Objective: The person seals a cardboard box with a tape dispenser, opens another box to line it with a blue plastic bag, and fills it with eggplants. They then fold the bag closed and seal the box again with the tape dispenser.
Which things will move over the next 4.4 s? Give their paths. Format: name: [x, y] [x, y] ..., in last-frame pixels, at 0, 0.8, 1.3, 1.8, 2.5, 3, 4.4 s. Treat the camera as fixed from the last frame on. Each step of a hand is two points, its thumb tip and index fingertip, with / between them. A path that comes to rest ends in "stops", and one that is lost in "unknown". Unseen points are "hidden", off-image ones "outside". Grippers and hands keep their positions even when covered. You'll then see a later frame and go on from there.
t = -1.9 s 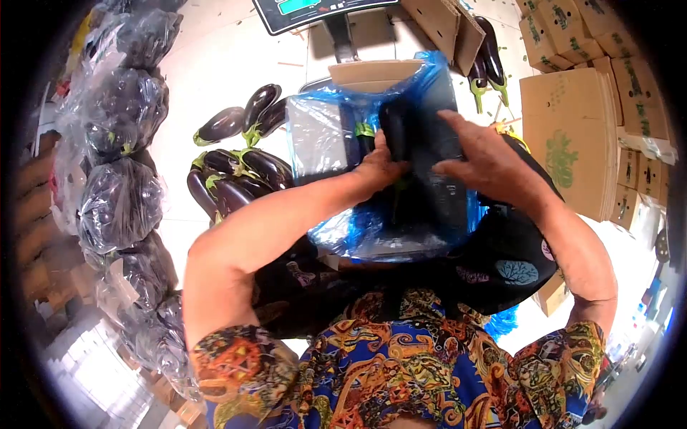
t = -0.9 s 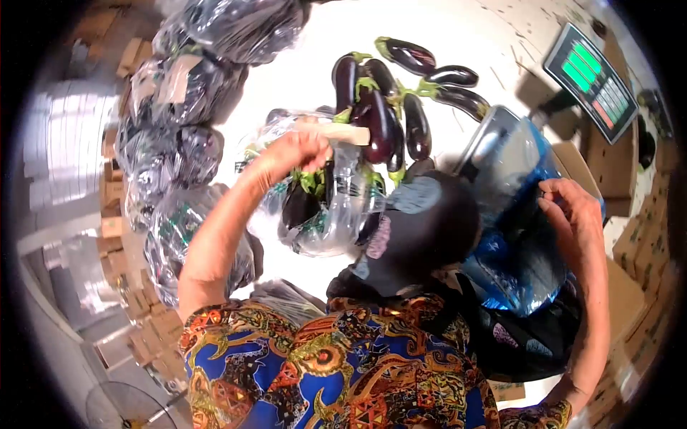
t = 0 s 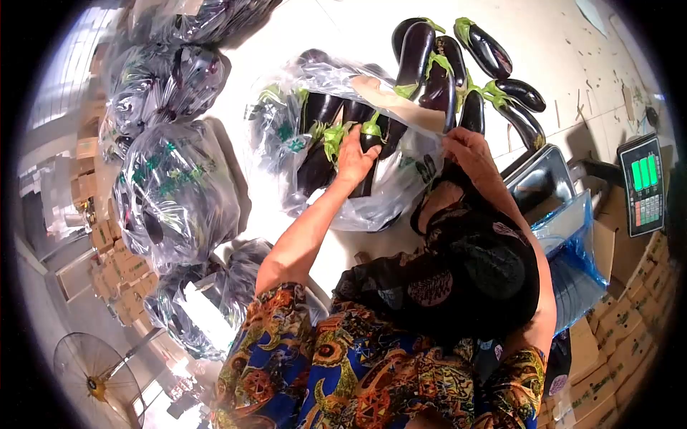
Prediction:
large glossy purple eggplant: [365, 166] [373, 143] [381, 154] [396, 150] [533, 144] [631, 281] [547, 256]
blue plastic liner bag: [564, 263] [564, 263] [564, 263] [564, 263] [564, 263] [564, 263] [560, 283]
left hand: [376, 149]/[357, 123] [387, 163]/[378, 139] [370, 176]/[363, 174] [300, 148]/[372, 165] [484, 197]/[500, 140] [620, 289]/[621, 277] [368, 67]/[367, 58]
right hand: [444, 141]/[444, 146] [443, 153]/[445, 157] [446, 151]/[444, 153] [480, 124]/[439, 129] [596, 125]/[567, 107] unknown

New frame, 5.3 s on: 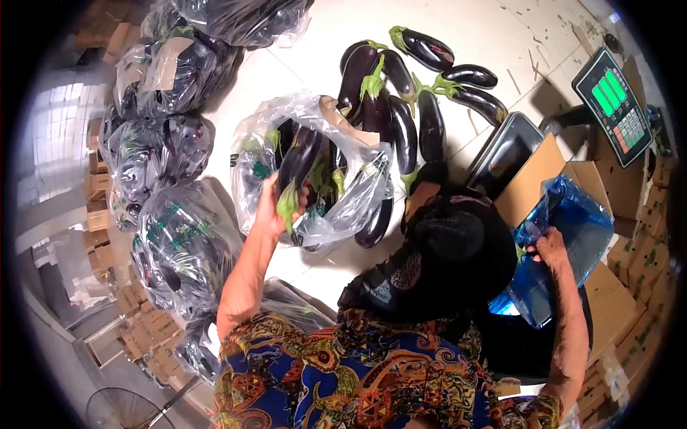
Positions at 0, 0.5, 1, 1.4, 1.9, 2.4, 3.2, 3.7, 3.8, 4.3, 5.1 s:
large purple eggplant with a yellow scar: [297, 168] [370, 122] [426, 88] [473, 77] [547, 231] [535, 218] [532, 227] stops
blue plastic liner bag: [556, 247] [547, 246] [547, 246] [546, 246] [536, 244] [536, 244] [536, 244] [548, 241] [538, 239] stops
cardboard box with green print: [554, 231] [554, 231] [554, 231] [554, 231] [554, 231] [554, 231] [557, 237] [538, 232] stops
left hand: [275, 170]/[306, 178] [344, 201]/[356, 135] [403, 150]/[436, 101] [488, 145]/[497, 70] [576, 311]/[580, 250] [534, 265]/[561, 220] [573, 223]/[578, 180] [563, 175]/[563, 172] [560, 176]/[557, 172] [576, 189]/[576, 184] [548, 245]/[547, 238]
right hand: [538, 235]/[537, 235] [561, 251]/[569, 235] [552, 269]/[558, 252] [569, 255]/[576, 236] [620, 249]/[607, 228] [582, 261]/[580, 256] [616, 256]/[619, 243] [621, 249]/[617, 263] [618, 260]/[611, 264] [589, 220]/[590, 222] [605, 219]/[601, 224]

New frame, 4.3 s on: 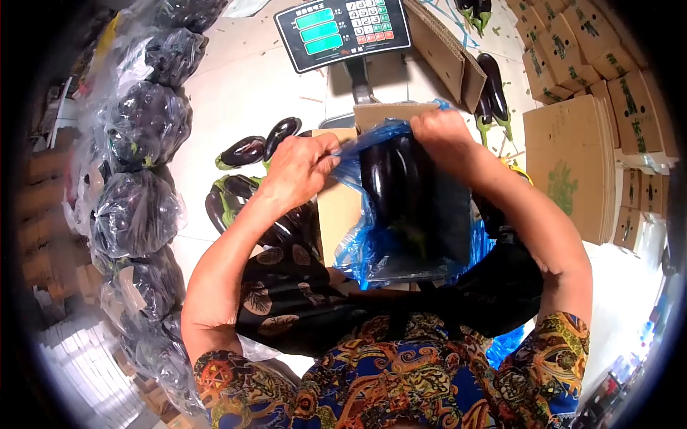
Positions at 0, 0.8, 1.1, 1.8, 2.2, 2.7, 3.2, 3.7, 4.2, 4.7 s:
blue plastic liner bag: [403, 198] [403, 200] [403, 204] [408, 214] [406, 209] [390, 190] [393, 178] stops
left hand: [334, 159]/[328, 158] [360, 224]/[356, 219] [334, 203]/[328, 196] [335, 245]/[329, 230] [350, 271]/[344, 267] [341, 152]/[346, 148] [365, 162]/[367, 166] [357, 156]/[376, 145] [339, 115]/[342, 111] [359, 118]/[370, 98]
right hand: [422, 132]/[424, 132] [433, 111]/[441, 116] [429, 135]/[439, 132] [444, 191]/[452, 148] [452, 262]/[469, 264] [405, 189]/[412, 166] [382, 177]/[372, 159] [379, 149]/[380, 146] [366, 163]/[365, 149] [371, 169]/[368, 163]

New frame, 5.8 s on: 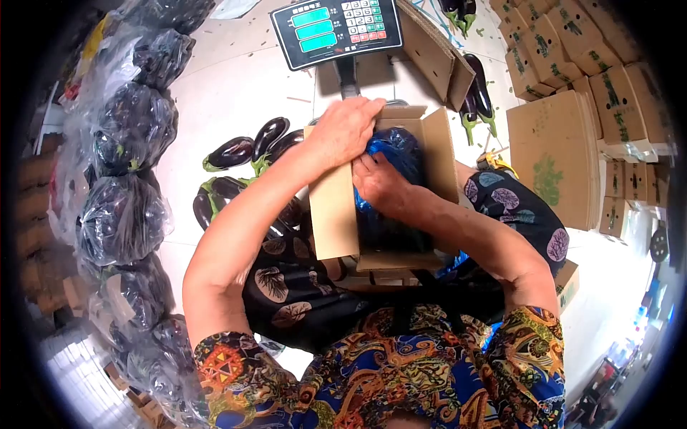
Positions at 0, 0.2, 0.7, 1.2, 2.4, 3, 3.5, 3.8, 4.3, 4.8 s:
cardboard box with green print: [386, 188] [387, 193] [385, 189] [381, 188] [373, 164] [376, 162] [372, 162] [375, 161] [376, 157] [382, 167]
left hand: [370, 119]/[381, 100] [365, 164]/[369, 156] [377, 212]/[384, 147] [364, 217]/[381, 154] [384, 144]/[374, 102] [388, 133]/[380, 98] [378, 128]/[382, 98] [382, 126]/[377, 93] [381, 124]/[373, 93] [382, 134]/[380, 97]
right hand: [366, 188]/[361, 175] [378, 219]/[371, 205] [402, 223]/[406, 209] [436, 160]/[434, 155] [384, 167]/[410, 132] [389, 159]/[415, 132] [393, 155]/[413, 131] [393, 150]/[414, 127] [485, 116]/[485, 101] [505, 182]/[508, 162]

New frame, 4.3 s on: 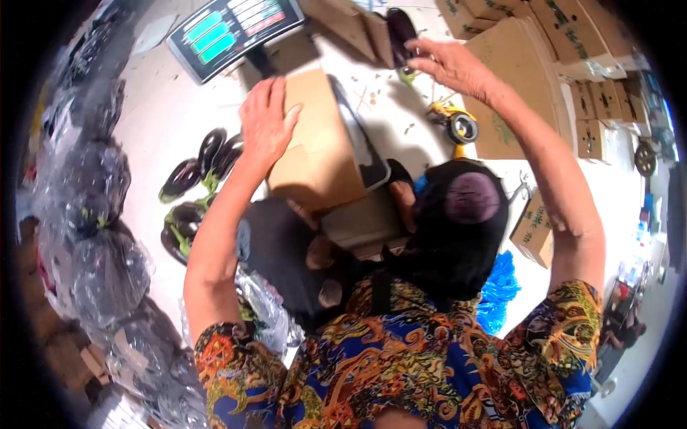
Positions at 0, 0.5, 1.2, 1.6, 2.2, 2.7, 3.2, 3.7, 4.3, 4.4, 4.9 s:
cardboard box with green print: [309, 142] [318, 150] [313, 152] [316, 150] [310, 153] [296, 159] [296, 159] [296, 159] [316, 148] [291, 151] [293, 131]
yellow tape dispenser: [454, 122] [454, 118] [457, 95] [316, 71] [267, 137] [253, 149] [251, 151] [281, 140] [287, 140] [289, 140] [305, 137]
left hand: [299, 107]/[282, 78] [304, 117]/[289, 80] [300, 115]/[284, 84] [297, 115]/[281, 86] [253, 117]/[247, 102] [234, 145]/[256, 147] [246, 151]/[257, 156] [245, 168]/[256, 172] [292, 162]/[288, 167] [268, 148]/[260, 144] [299, 99]/[278, 80]
right hand: [411, 63]/[409, 47] [465, 128]/[463, 106] [468, 103]/[459, 93] [347, 116]/[345, 41] [305, 152]/[290, 106] [302, 159]/[290, 113] [293, 160]/[269, 119] [328, 150]/[306, 109] [328, 148]/[304, 109] [330, 149]/[305, 109] [340, 148]/[316, 110]

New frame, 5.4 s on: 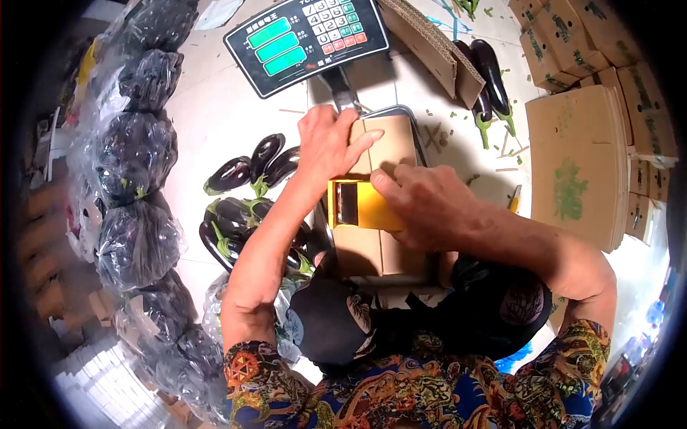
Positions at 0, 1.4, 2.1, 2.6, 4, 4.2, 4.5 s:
cardboard box with green print: [378, 197] [374, 195] [358, 205] [353, 186] [343, 192] stops
yellow tape dispenser: [365, 205] [459, 184] [416, 194] [412, 200] stops
left hand: [375, 135]/[354, 118] [368, 120]/[359, 120] [368, 120]/[361, 108] [345, 127]/[340, 108] [341, 131]/[342, 110] stops
right hand: [395, 223]/[385, 183] [480, 199]/[470, 163] [434, 209]/[431, 179] [423, 219]/[424, 186] [443, 229]/[440, 195] [442, 228]/[437, 194] [442, 223]/[436, 188]

